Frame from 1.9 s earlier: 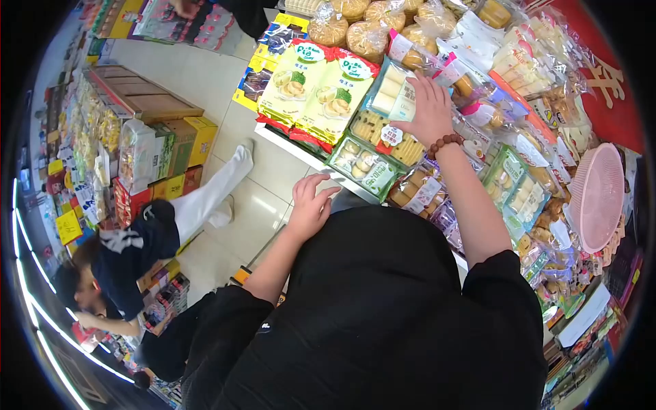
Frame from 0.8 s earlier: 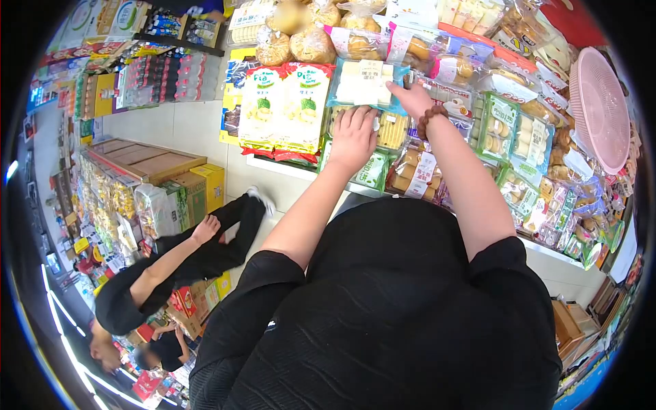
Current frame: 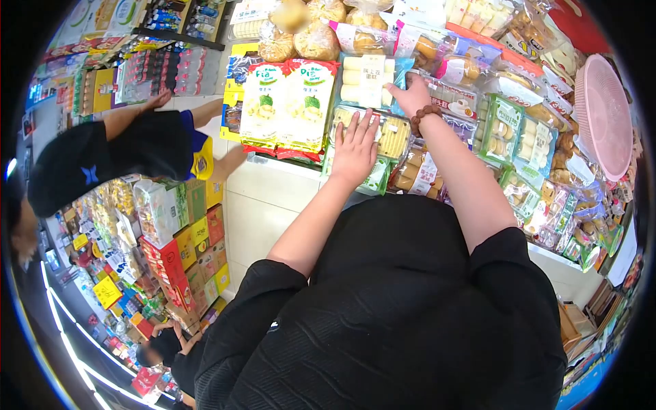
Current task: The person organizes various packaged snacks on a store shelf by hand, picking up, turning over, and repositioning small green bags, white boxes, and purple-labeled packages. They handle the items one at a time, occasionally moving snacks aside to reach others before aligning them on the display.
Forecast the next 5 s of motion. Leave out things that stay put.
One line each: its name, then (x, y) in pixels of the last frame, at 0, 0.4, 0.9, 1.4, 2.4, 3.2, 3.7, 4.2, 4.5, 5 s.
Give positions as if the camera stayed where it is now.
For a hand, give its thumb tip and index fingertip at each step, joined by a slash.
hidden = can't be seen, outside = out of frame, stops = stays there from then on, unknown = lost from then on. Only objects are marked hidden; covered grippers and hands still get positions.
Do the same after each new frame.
green box of round pastries: (520, 195) (520, 195) (520, 195) (520, 195) (549, 218) (487, 205) (374, 201) (329, 200) (355, 198) (530, 172)
left hand: (374, 145)/(376, 117) (366, 155)/(362, 126) (368, 176)/(358, 145) (377, 179)/(372, 149) (489, 219)/(496, 199) (467, 208)/(468, 196) (347, 208)/(355, 193) (300, 200)/(315, 182) (341, 183)/(353, 169) (352, 186)/(356, 160)
right hand: (385, 84)/(395, 74) (406, 97)/(416, 84) (402, 155)/(396, 129) (487, 171)/(489, 158) (543, 234)/(562, 210) (544, 221)/(551, 202) (520, 208)/(519, 194) (469, 192)/(461, 171) (371, 192)/(366, 157) (551, 180)/(543, 162)

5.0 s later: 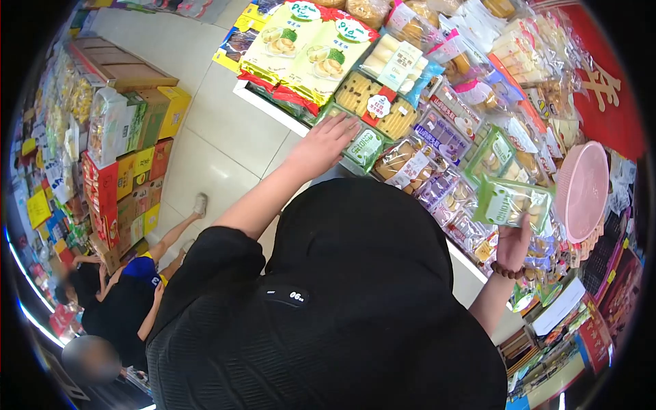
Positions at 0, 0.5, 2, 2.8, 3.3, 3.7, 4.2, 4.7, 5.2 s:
green box of round pastries: (512, 203) (509, 222) (518, 273) (512, 260) (476, 243) (473, 237) stops
green box of round pastries: (355, 138) (355, 140) (489, 233) (492, 213) stops
green box of round pastries: (490, 156) (490, 156) (490, 156) (490, 156) (490, 156) (490, 156) (490, 156) (491, 155) (475, 189)
left hand: (340, 154)/(359, 128) (344, 141)/(362, 122) (480, 238)/(511, 230) (489, 236)/(502, 219) (466, 231)/(467, 219) (461, 221)/(461, 213) (462, 214)/(460, 210) (410, 184)/(414, 180) (384, 177)/(395, 162)
right hand: (528, 216)/(523, 199) (521, 234)/(518, 219) (524, 283)/(521, 274) (519, 269)/(513, 258) (481, 259)/(477, 251) (479, 250)/(478, 247) (488, 251)/(494, 248) (472, 159)/(505, 161) (478, 190)/(483, 186)

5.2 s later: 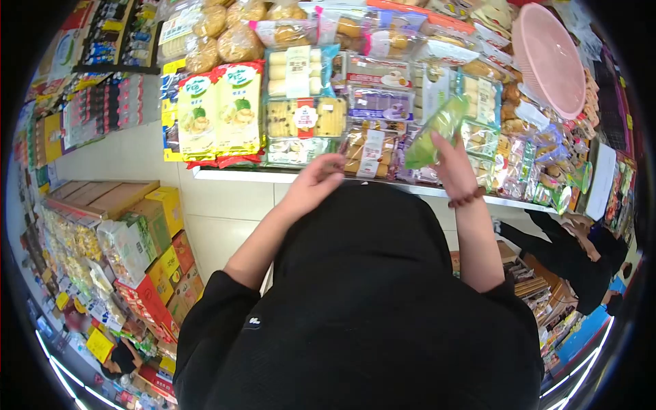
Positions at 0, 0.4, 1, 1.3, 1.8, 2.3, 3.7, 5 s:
green box of round pastries: (479, 171) (479, 171) (479, 171) (479, 171) (479, 171) (479, 171) (436, 120) (443, 95)
green box of round pastries: (436, 133) (345, 154) (299, 158) stops
left hand: (339, 178)/(343, 159) (327, 175)/(316, 147) (280, 183)/(262, 165) (288, 186)/(267, 166) (320, 171)/(322, 144) (393, 177)/(403, 170) (438, 150)/(430, 144) (452, 139)/(445, 119)
right hand: (434, 134)/(444, 124) (378, 143)/(374, 140) (330, 167)/(336, 152) (332, 161)/(334, 147) (411, 165)/(408, 156) (463, 217)/(469, 208) (507, 184)/(511, 173) (505, 187)/(513, 176)

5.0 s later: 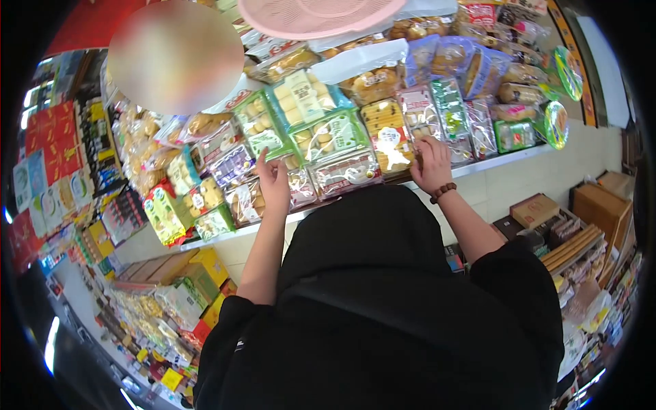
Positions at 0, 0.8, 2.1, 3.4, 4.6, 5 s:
clear cake box with dark red label: (481, 127) (481, 127) (481, 127) (480, 126) (445, 152) (448, 152)
left hand: (283, 163)/(269, 149) (299, 178)/(302, 166) (333, 183)/(336, 169) (413, 162)/(432, 136) (409, 163)/(424, 148) (412, 165)/(430, 156)
right hand: (418, 162)/(419, 143) (442, 120)/(456, 101) (439, 97)/(455, 78) (473, 162)/(480, 145) (463, 165)/(448, 149) (466, 151)/(463, 133)

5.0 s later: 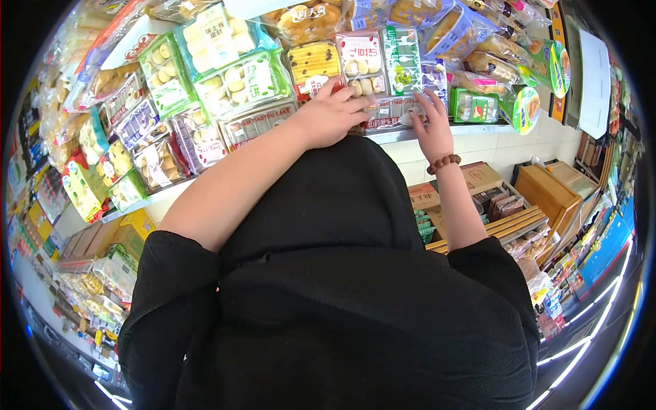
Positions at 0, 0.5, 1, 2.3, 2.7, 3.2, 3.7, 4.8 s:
clear cake box with dark red label: (393, 112) (392, 113) (389, 114) (387, 114) (378, 112) stops
left hand: (345, 123)/(369, 114) (342, 113)/(364, 88) (348, 109)/(363, 79) (355, 149)/(373, 125) (382, 139)/(398, 116) (442, 111)/(451, 94) (442, 111)/(449, 95) (459, 89)/(458, 85)
right hand: (415, 114)/(416, 94) (411, 115)/(416, 102) (371, 117)/(415, 95) (412, 102)/(420, 102) (426, 111)/(427, 101) (497, 125)/(493, 116) (486, 131)/(497, 111) (489, 138)/(499, 117)

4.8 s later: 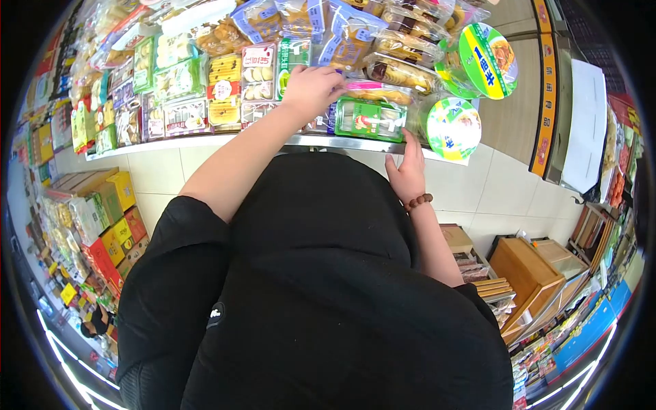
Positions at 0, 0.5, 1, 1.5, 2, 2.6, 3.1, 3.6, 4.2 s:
green instant noodle cup: (453, 128) (453, 127) (421, 111) (362, 98) stops
purple-edged bag of pastries: (350, 39) (350, 39) (354, 31) (353, 32) (353, 28) (343, 37) (333, 37) (344, 32) (344, 39)
left hand: (339, 92)/(339, 88) (342, 89)/(337, 64) (338, 54)/(328, 32) (335, 52)/(327, 43) (335, 50)/(328, 45) (333, 65)/(320, 44) (334, 66)/(320, 42) (331, 59)/(331, 58) (323, 65)/(333, 71)
right hand: (390, 156)/(406, 130) (455, 135)/(477, 131) (434, 119)/(452, 97) (388, 94)/(394, 66) (362, 49)/(373, 20) (363, 31)/(357, 19) (340, 26)/(338, 12) (353, 19)/(353, 11) (357, 12)/(348, 8)

